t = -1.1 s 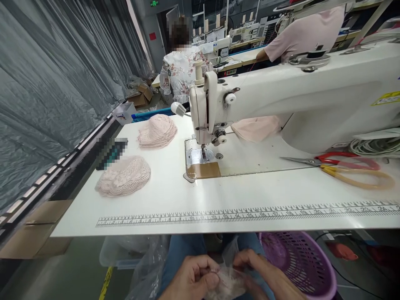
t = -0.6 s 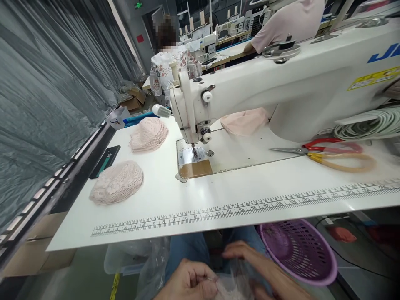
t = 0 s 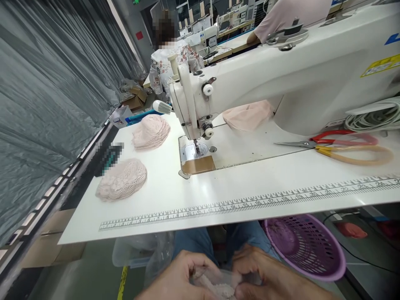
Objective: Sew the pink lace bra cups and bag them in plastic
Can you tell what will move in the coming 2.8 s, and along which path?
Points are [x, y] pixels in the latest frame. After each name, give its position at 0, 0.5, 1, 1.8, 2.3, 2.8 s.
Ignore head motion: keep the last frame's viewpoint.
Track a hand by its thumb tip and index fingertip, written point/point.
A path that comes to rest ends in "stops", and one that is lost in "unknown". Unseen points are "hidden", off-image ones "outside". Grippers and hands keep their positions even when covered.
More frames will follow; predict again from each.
clear plastic bag of pink lace bra cups: [220, 285] [218, 289] [224, 298] [228, 299] stops
left hand: outside/[219, 286] [218, 293]/[215, 291] outside outside outside outside
right hand: [238, 290]/[240, 293] [244, 298]/outside outside outside unknown

